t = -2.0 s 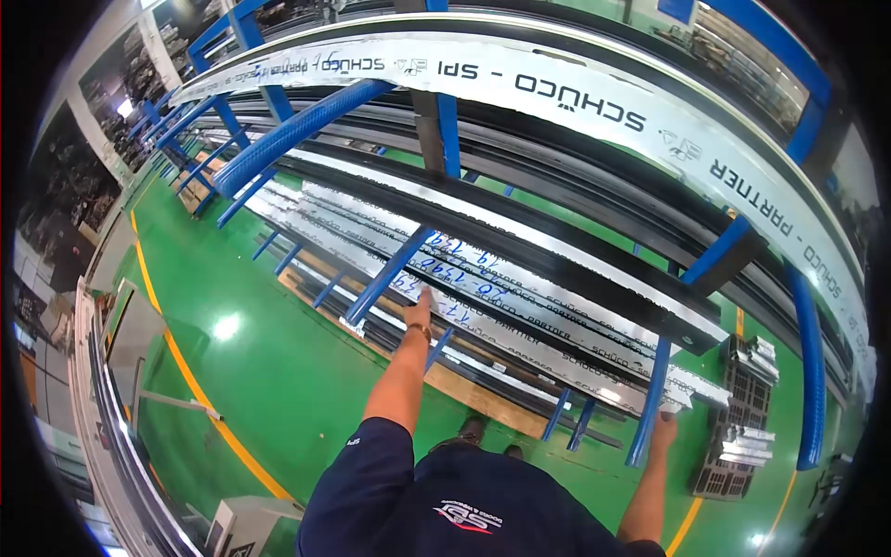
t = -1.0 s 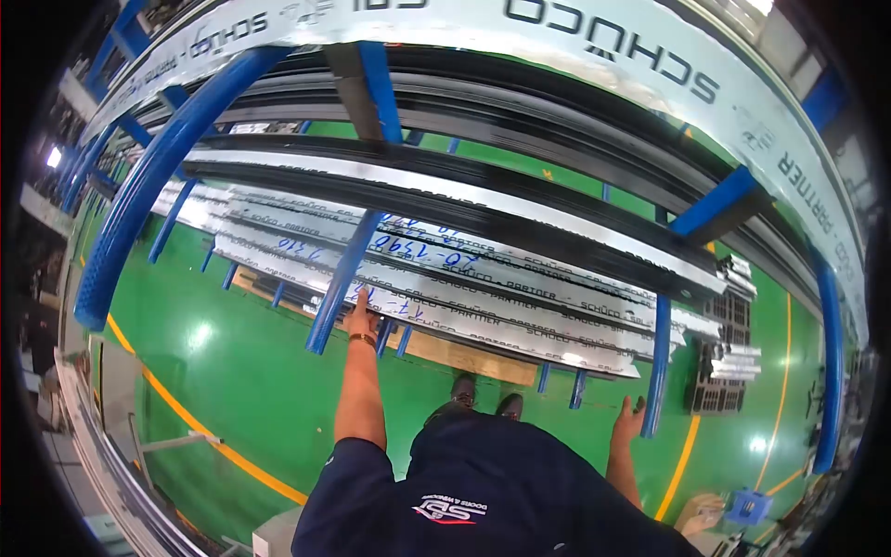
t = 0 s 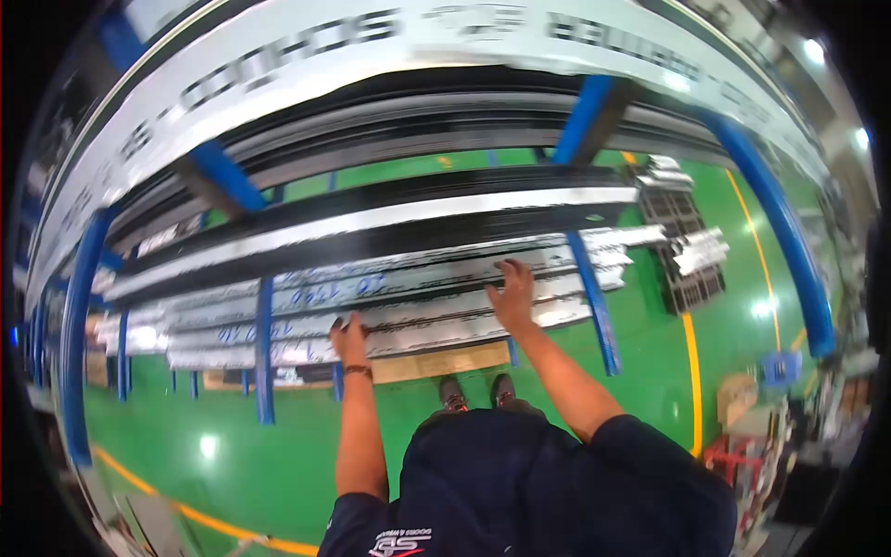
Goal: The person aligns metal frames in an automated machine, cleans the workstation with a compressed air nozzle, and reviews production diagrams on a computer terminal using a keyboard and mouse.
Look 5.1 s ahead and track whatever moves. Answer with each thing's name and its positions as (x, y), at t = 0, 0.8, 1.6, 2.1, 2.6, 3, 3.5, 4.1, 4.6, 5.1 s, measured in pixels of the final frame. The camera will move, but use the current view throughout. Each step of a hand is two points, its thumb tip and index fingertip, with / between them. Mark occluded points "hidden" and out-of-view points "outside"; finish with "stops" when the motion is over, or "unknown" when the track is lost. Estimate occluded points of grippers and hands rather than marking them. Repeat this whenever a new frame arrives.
white-wrapped metal profile marked 20: (386, 283) (393, 285) (350, 334) (368, 380) (376, 387) (378, 363) (432, 336) (432, 336) hidden hidden
left hand: (352, 311)/(344, 315) (346, 291)/(352, 305) (300, 330)/(311, 342) (317, 387)/(328, 396) (319, 383)/(325, 395) (307, 361)/(322, 363) (310, 372)/(315, 373) (556, 413)/(541, 421) (639, 376)/(625, 378) (709, 331)/(700, 332)
right hand: (494, 287)/(503, 265) (585, 248)/(594, 255) (612, 323)/(618, 321) (611, 344)/(619, 337) (618, 336)/(624, 330) (610, 397)/(614, 400) (596, 402)/(595, 405) (652, 467)/(641, 471) (673, 450)/(666, 450) (710, 448)/(704, 448)

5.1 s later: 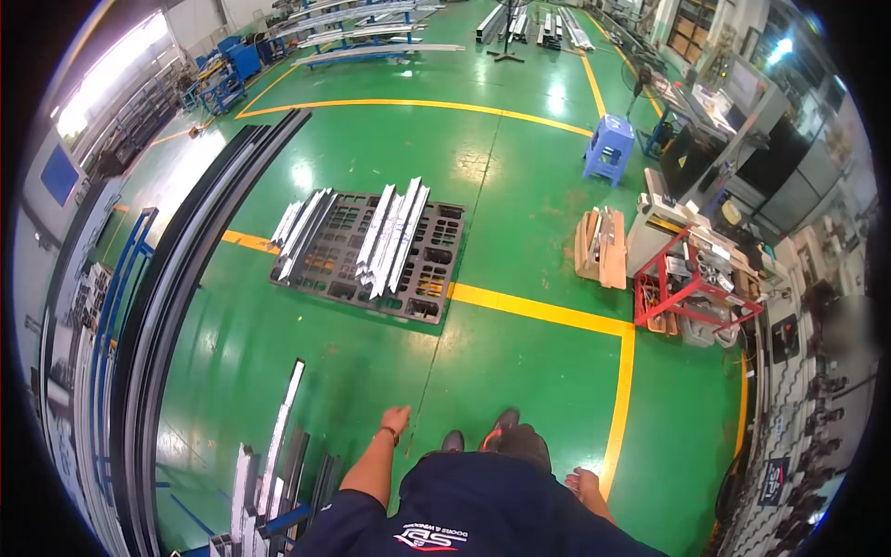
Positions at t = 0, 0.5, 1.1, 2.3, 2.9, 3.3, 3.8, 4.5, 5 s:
left hand: (409, 407)/(408, 413) (477, 333)/(470, 343) (495, 237)/(488, 240) (581, 112)/(577, 116) (612, 107)/(609, 111) (635, 117)/(629, 119) (629, 120)/(620, 117) (640, 132)/(637, 131) (664, 90)/(665, 94)
right hand: (577, 468)/(572, 469) (617, 347)/(613, 354) (594, 232)/(593, 235) (623, 161)/(622, 165) (654, 147)/(653, 149) (708, 130)/(709, 132) (711, 99)/(715, 100) (718, 114)/(720, 114) (700, 99)/(703, 98)

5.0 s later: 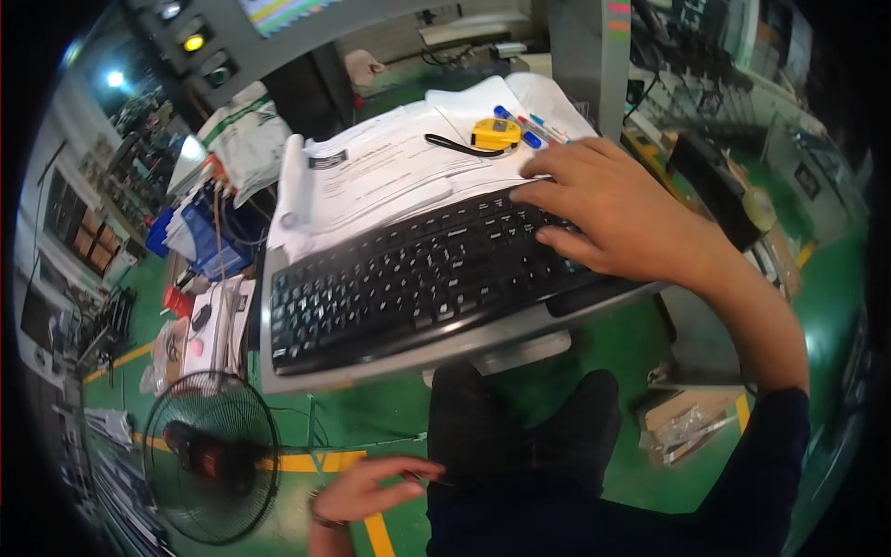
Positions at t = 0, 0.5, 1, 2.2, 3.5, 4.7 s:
production drawing booklet: (383, 174) (368, 172) (207, 312) (406, 458) (477, 417) (549, 406)
left hand: (416, 483)/(425, 465) (318, 188)/(290, 180) (154, 432)/(129, 402) (365, 460)/(386, 445) (377, 422)/(390, 420) (469, 425)/(471, 416)
right hand: (554, 226)/(535, 193) (732, 465)/(749, 430) (518, 431)/(492, 376) (435, 438)/(435, 429) (524, 430)/(524, 404) (486, 460)/(492, 447)

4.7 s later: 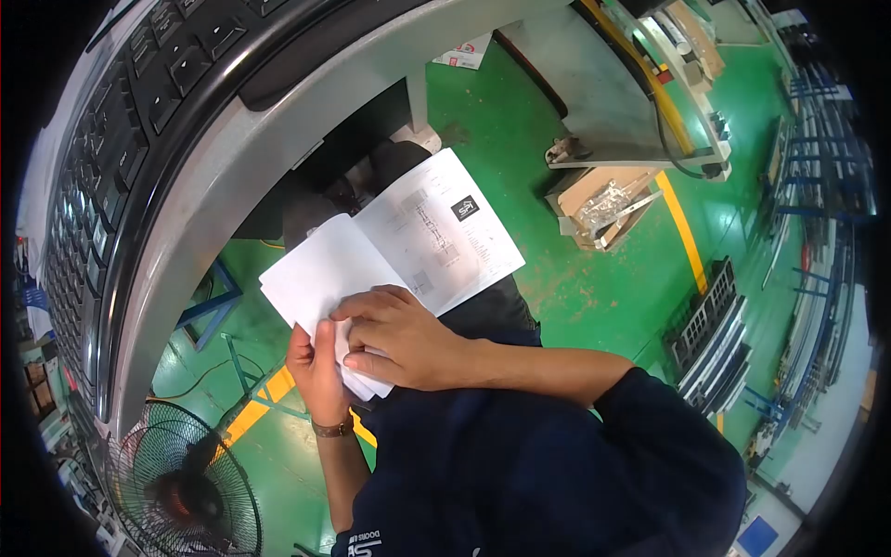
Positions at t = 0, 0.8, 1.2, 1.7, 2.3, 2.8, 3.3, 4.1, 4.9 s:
production drawing booklet: (418, 244) (398, 257) (405, 246) (398, 253) (389, 259) (385, 276) (376, 343) hidden (84, 94)
left hand: (320, 321)/(321, 304) (280, 357)/(256, 332) (280, 353)/(288, 332) (283, 349)/(284, 342) (300, 326)/(259, 307) (327, 323)/(276, 299) (294, 463)/(237, 409) unknown
right hand: (359, 365)/(361, 342) (470, 277)/(483, 238) (374, 382)/(333, 349) (354, 417)/(305, 371) (461, 226)/(464, 210) (466, 244)/(453, 231) (509, 279)/(483, 255) unknown

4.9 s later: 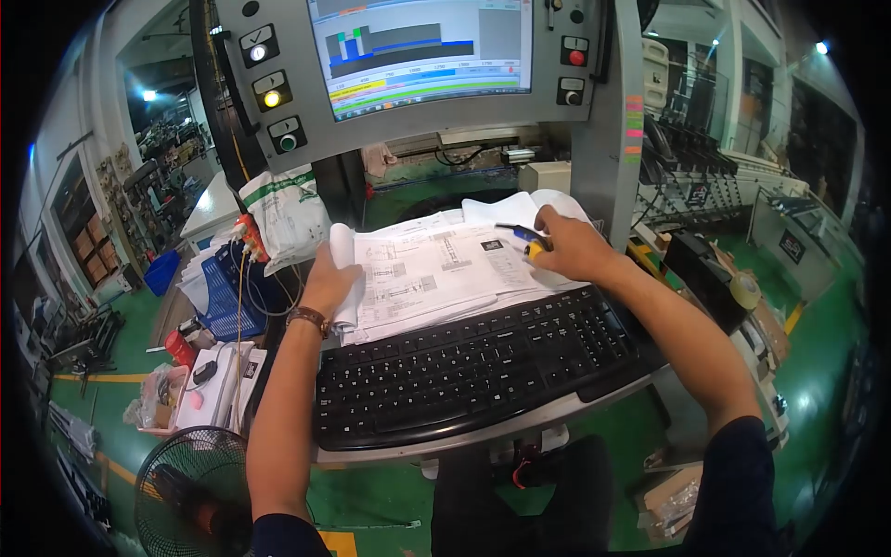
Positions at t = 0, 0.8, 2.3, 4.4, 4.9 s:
yellow tape measure: (539, 249) (428, 280) stops
left hand: (358, 269)/(339, 245) (317, 218)/(296, 205) (324, 243)/(310, 241) stops
right hand: (538, 257)/(540, 225) (641, 292)/(649, 269) (653, 320)/(650, 287) (640, 310)/(644, 281) (640, 310)/(643, 281)

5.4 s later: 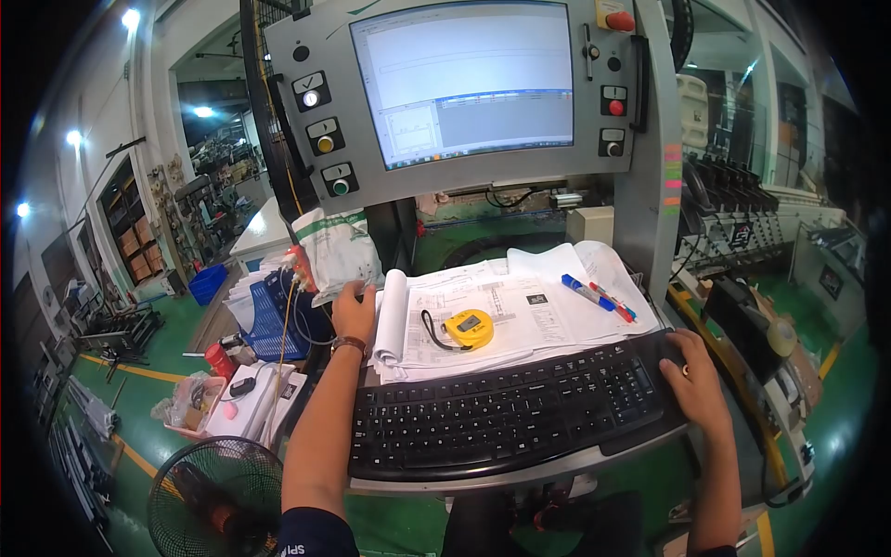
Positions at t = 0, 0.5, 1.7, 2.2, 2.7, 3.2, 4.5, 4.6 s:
right hand: (669, 365)/(674, 337) (667, 365)/(674, 333) (673, 369)/(680, 336) (676, 369)/(681, 339) (676, 366)/(681, 338) (643, 384)/(638, 375) (675, 372)/(680, 337) (675, 372)/(679, 339)

